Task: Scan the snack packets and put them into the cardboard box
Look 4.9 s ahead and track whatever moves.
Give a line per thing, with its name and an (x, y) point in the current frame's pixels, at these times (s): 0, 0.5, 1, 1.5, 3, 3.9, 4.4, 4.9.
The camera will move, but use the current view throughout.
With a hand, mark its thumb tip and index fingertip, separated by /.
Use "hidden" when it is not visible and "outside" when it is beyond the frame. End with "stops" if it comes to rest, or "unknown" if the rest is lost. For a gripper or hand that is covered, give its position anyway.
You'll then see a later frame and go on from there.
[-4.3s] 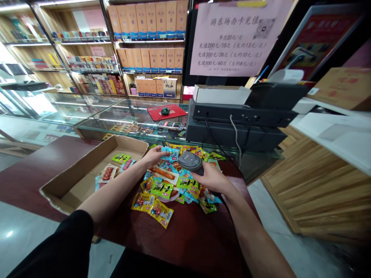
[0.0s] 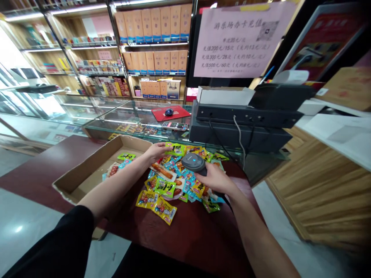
gray handheld barcode scanner: (194, 162) (186, 167) (188, 175) (193, 184) (197, 191) (168, 162) (187, 166) (200, 176)
green snack packet: (175, 149) (123, 157) stops
sausage stick in yellow-backed wrapper: (163, 171) (163, 171) (163, 171) (167, 172) (169, 167) (79, 186) stops
left hand: (174, 148)/(171, 147) (118, 152)/(117, 150) (158, 169)/(162, 164) (161, 175)/(167, 172) (164, 169)/(164, 165) (93, 156)/(96, 150) (152, 160)/(152, 156) (172, 174)/(167, 165)
right hand: (195, 174)/(193, 169) (186, 179)/(184, 170) (189, 188)/(186, 179) (189, 197)/(192, 195) (188, 203)/(193, 200) (165, 176)/(166, 168) (183, 180)/(184, 170) (195, 186)/(197, 178)

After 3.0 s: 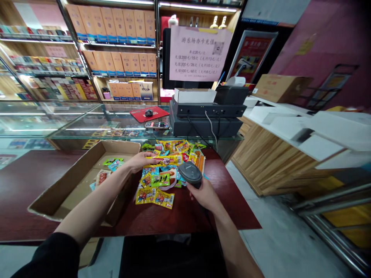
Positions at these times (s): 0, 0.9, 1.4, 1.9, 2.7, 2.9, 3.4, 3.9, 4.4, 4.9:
gray handheld barcode scanner: (190, 173) (163, 155) (179, 155) (190, 162) (178, 164) (176, 164) (177, 164) (176, 165) (175, 166) (164, 161)
sausage stick in yellow-backed wrapper: (165, 159) (84, 192) stops
blue snack packet: hidden hidden hidden (163, 159) (159, 153) (159, 154) (160, 157) (160, 157) (159, 153) (118, 159)
left hand: (160, 162)/(158, 159) (86, 162)/(85, 157) (148, 156)/(146, 154) (164, 167)/(158, 161) (162, 153)/(160, 150) (163, 158)/(161, 149) (163, 159)/(161, 156) (162, 160)/(162, 157) (163, 156)/(160, 152) (111, 152)/(109, 149)
right hand: (185, 184)/(188, 182) (163, 167)/(161, 160) (178, 167)/(177, 159) (187, 171)/(187, 164) (176, 174)/(176, 167) (174, 174)/(175, 167) (174, 174)/(175, 168) (174, 175)/(174, 170) (174, 176)/(173, 169) (163, 173)/(164, 170)

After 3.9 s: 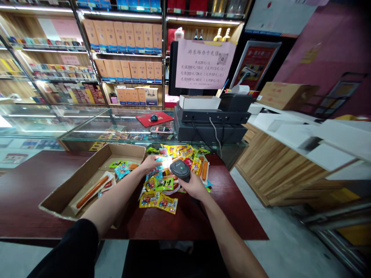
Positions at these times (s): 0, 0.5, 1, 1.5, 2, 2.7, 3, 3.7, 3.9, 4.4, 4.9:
gray handheld barcode scanner: (180, 169) (180, 170) (169, 166) (181, 164) (200, 168) (197, 170) (196, 170) (200, 174) (201, 174) (209, 181) (210, 183)
blue snack packet: (164, 161) (164, 157) (124, 162) stops
sausage stick in yellow-backed wrapper: hidden hidden hidden hidden (176, 161) (174, 160) (162, 157) (167, 154) (169, 153) (174, 157) (174, 158)
left hand: (167, 164)/(166, 161) (168, 160)/(165, 156) (118, 155)/(116, 152) (153, 158)/(150, 155) (172, 168)/(173, 164) (169, 164)/(168, 162) (165, 159)/(163, 159) (175, 156)/(174, 157) (177, 156)/(177, 157) (183, 161)/(183, 162) (183, 162)/(183, 162)
right hand: (178, 179)/(178, 175) (178, 180)/(178, 174) (167, 177)/(169, 174) (179, 175)/(179, 169) (196, 177)/(197, 173) (193, 179)/(194, 176) (193, 179)/(193, 175) (197, 183)/(197, 178) (198, 183)/(199, 178) (204, 191)/(205, 186) (205, 193)/(205, 189)

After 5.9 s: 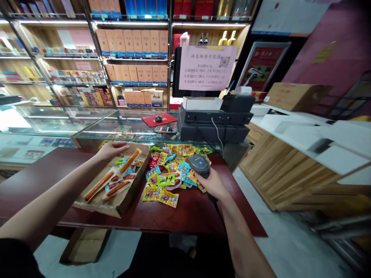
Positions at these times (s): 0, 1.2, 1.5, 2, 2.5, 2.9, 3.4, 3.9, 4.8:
gray handheld barcode scanner: (199, 164) (221, 177) (213, 177) (203, 178) (203, 178) (203, 178) (203, 178) (182, 169) (198, 185)
sausage stick in yellow-backed wrapper: hidden (194, 166) (175, 160) (175, 161) (175, 161) (175, 161) (175, 158) (120, 152) (117, 168)
left hand: (131, 148)/(129, 145) (194, 174)/(190, 166) (176, 163)/(175, 161) (173, 163)/(172, 160) (173, 162)/(172, 160) (173, 163)/(172, 160) (172, 159)/(171, 156) (113, 151)/(112, 148) (165, 201)/(172, 195)
right hand: (195, 174)/(196, 171) (216, 186)/(218, 179) unknown

